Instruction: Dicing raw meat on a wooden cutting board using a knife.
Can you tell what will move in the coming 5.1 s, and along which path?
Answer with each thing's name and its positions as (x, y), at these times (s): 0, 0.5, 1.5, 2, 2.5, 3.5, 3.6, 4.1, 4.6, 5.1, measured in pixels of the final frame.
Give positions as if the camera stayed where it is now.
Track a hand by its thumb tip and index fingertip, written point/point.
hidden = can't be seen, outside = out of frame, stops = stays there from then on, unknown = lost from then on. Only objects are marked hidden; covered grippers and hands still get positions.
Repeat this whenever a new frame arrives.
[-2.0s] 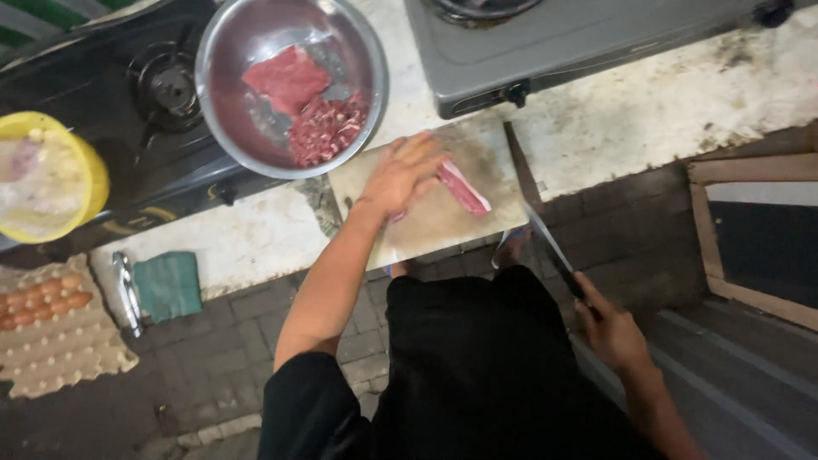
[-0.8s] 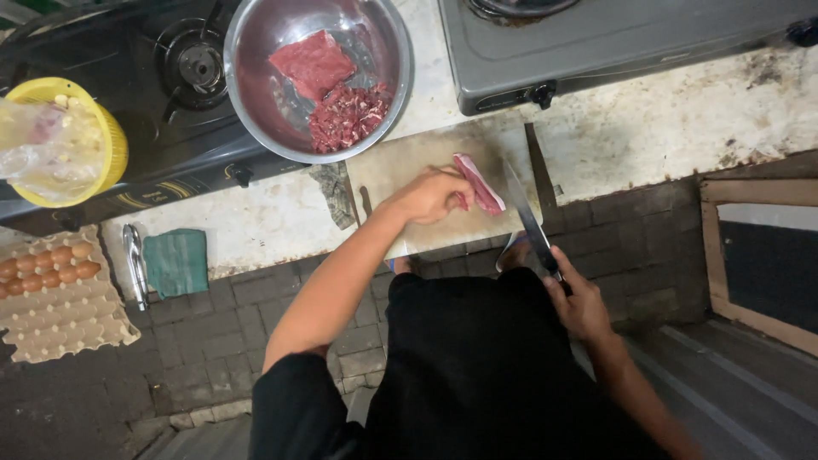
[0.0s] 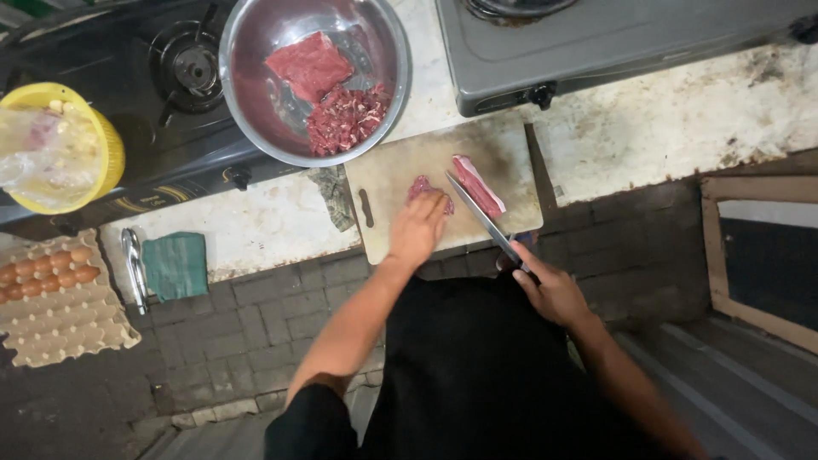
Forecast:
kitchen knife with black handle: (493, 230) (484, 225) (443, 203) (468, 216) (466, 221) (485, 236) (492, 239) (451, 222) (429, 205) (488, 248)
left hand: (444, 215)/(448, 201) (442, 236)/(448, 218) (427, 199)/(429, 194) (425, 198)/(423, 192) (420, 203)/(421, 199) (418, 204)/(416, 200) (414, 204)/(413, 199) (413, 205)/(412, 202) (409, 205)/(411, 202) (406, 202)/(412, 196)
right hand: (518, 275)/(514, 242) (511, 268)/(505, 234) (477, 240)/(460, 211) (507, 263)/(493, 233) (501, 265)/(489, 234) (532, 282)/(515, 250) (544, 290)/(526, 256) (493, 265)/(475, 235) (467, 247)/(450, 219) (532, 292)/(514, 259)

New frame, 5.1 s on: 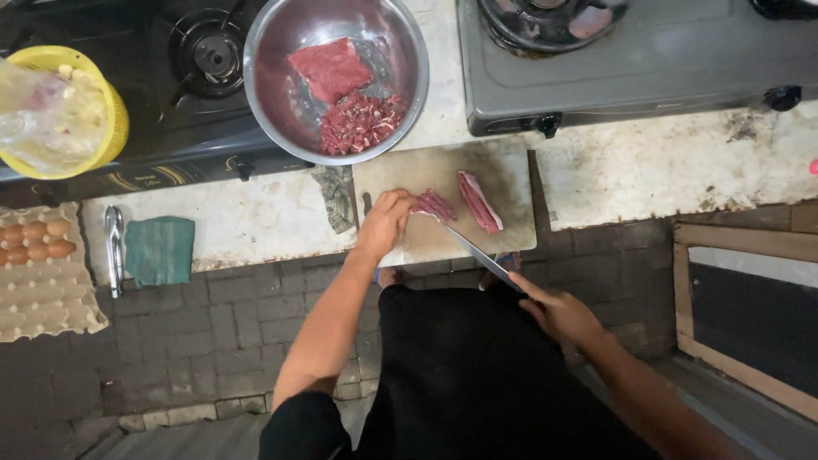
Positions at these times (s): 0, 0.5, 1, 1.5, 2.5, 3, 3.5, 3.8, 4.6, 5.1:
kitchen knife with black handle: (487, 261) (502, 259) (503, 257) (524, 250) (500, 246) (494, 240) (464, 227) (464, 237) stops
small portion of raw red meat: (431, 206) (437, 206) (436, 209) (444, 211) (392, 220) (411, 215) (429, 211) (432, 211) (437, 219) (440, 216)
left hand: (412, 208)/(418, 203) (419, 205)/(433, 189) (412, 212)/(433, 198) (438, 219)/(444, 212) (386, 228)/(385, 220) (448, 210)/(433, 202) (430, 218)/(429, 212) (434, 221)/(431, 208) (443, 223)/(439, 215) (444, 220)/(442, 214)
right hand: (526, 307)/(512, 273) (532, 312)/(525, 278) (534, 310)/(527, 277) (545, 310)/(546, 276) (527, 296)/(523, 261) (519, 293)/(515, 258) (483, 276)/(483, 245) (475, 287)/(478, 254) (489, 280)/(482, 252) (489, 284)/(482, 255)

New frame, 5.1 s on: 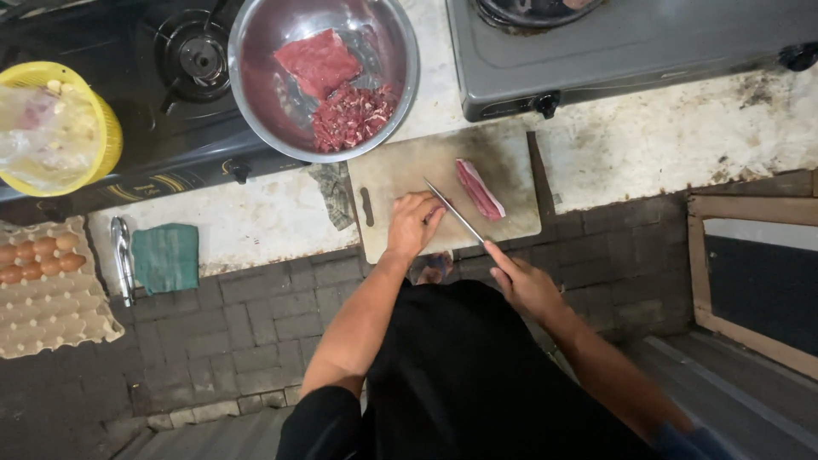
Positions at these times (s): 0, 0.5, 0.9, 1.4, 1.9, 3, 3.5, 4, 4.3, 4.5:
kitchen knife with black handle: (468, 225) (471, 229) (457, 214) (450, 198) (464, 225) (451, 204) (457, 226) (445, 217) (433, 202) (439, 210)
small portion of raw red meat: (440, 206) (439, 196) (435, 187) (438, 205) (432, 205) (432, 209) (439, 203) (434, 198) (436, 199) (439, 204)
left hand: (444, 209)/(442, 203) (443, 204)/(442, 200) (441, 199)/(440, 194) (444, 208)/(439, 200) (439, 208)/(437, 204) (436, 212)/(433, 201) (435, 211)/(431, 208) (427, 205)/(426, 202) (428, 207)/(428, 203) (429, 212)/(428, 204)
right hand: (494, 271)/(486, 243) (500, 279)/(489, 247) (486, 274)/(463, 241) (476, 252)/(466, 213) (493, 277)/(482, 241) (475, 255)/(467, 217) (487, 278)/(476, 240) (473, 268)/(456, 231) (460, 253)/(448, 215) (462, 255)/(450, 216)

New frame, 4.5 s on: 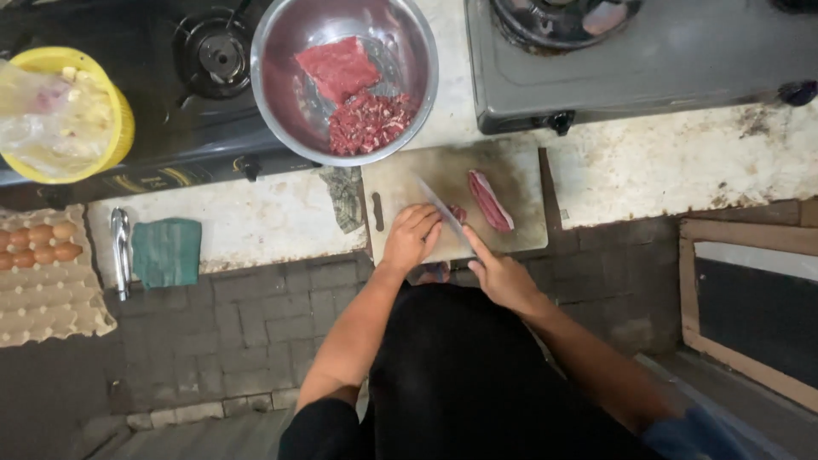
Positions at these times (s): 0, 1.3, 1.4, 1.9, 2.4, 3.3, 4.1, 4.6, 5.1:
kitchen knife with black handle: (452, 221) (438, 217) (436, 210) (470, 227) (466, 235) (446, 206) (457, 237) (444, 225) (463, 231)
right hand: (473, 266)/(463, 228) (461, 264)/(447, 227) (462, 263)/(450, 225) (485, 271)/(482, 235) (483, 280)/(479, 245) (463, 264)/(455, 225) (480, 283)/(471, 245) (470, 275)/(457, 235) (484, 283)/(480, 246)

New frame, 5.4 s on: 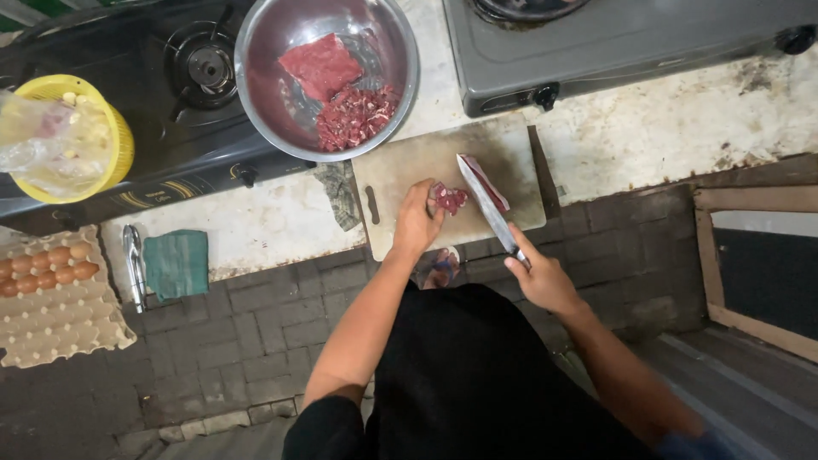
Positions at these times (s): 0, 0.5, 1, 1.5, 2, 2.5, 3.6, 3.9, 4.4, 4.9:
kitchen knife with black handle: (493, 215) (474, 222) (451, 204) (442, 190) (523, 214) (550, 219) (536, 221) (536, 230) (507, 224) (494, 226)
small portion of raw red meat: (447, 198) (452, 199) (426, 180) (346, 99) hidden hidden hidden hidden hidden hidden
strip of raw meat with white fat edge: (488, 184) (488, 184) (488, 184) (488, 184) (488, 184) (488, 184) (482, 186) (474, 193) (431, 204) (427, 206)
left hand: (441, 211)/(433, 183) (455, 213)/(450, 182) (435, 191)/(418, 162) (364, 111)/(370, 98) (408, 120)/(417, 112) (466, 210)/(468, 206) (473, 181)/(485, 172) (463, 193)/(467, 183) (423, 227)/(416, 203) (457, 198)/(457, 186)
right hand: (509, 264)/(510, 226) (490, 265)/(490, 234) (470, 255)/(465, 217) (463, 243)/(459, 199) (527, 268)/(537, 228) (548, 272)/(561, 233) (537, 274)/(546, 245) (537, 284)/(545, 256) (518, 273)/(521, 236) (509, 278)/(509, 239)

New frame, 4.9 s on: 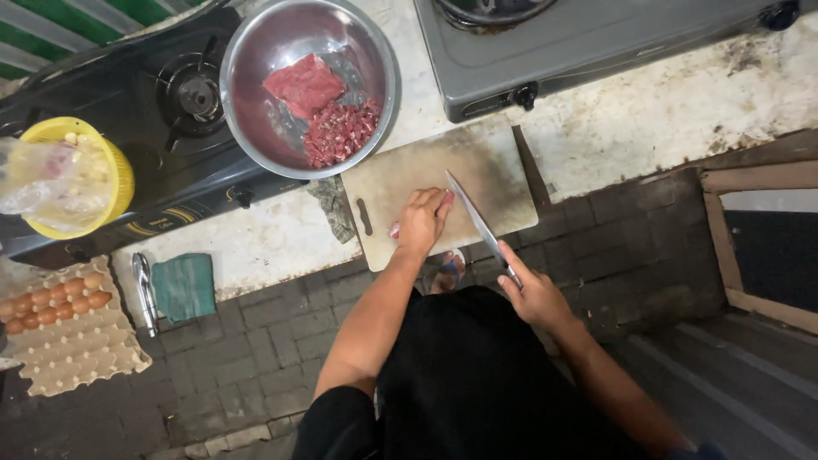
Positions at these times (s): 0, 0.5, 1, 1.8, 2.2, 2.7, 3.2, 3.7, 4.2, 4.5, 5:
kitchen knife with black handle: (484, 231) (473, 225) (466, 222) (451, 197) (438, 192) (455, 220) (460, 221) (461, 233) (449, 215) (440, 196) (448, 217)
left hand: (449, 205)/(447, 193) (447, 207)/(448, 202) (445, 203)/(446, 197) (447, 207)/(446, 202) (445, 212)/(445, 207) (447, 210)/(445, 206) (441, 215)/(441, 209) (441, 213)/(439, 211) (437, 204)/(438, 203) (439, 207)/(438, 205) (435, 217)/(434, 208)
right hand: (503, 282)/(500, 243) (498, 275)/(488, 242) (493, 277)/(480, 237) (474, 248)/(459, 207) (465, 246)/(450, 206) (478, 274)/(466, 231) (479, 272)/(470, 230) (487, 283)/(474, 247) (474, 267)/(461, 227) (463, 252)/(450, 213) (472, 265)/(460, 225)

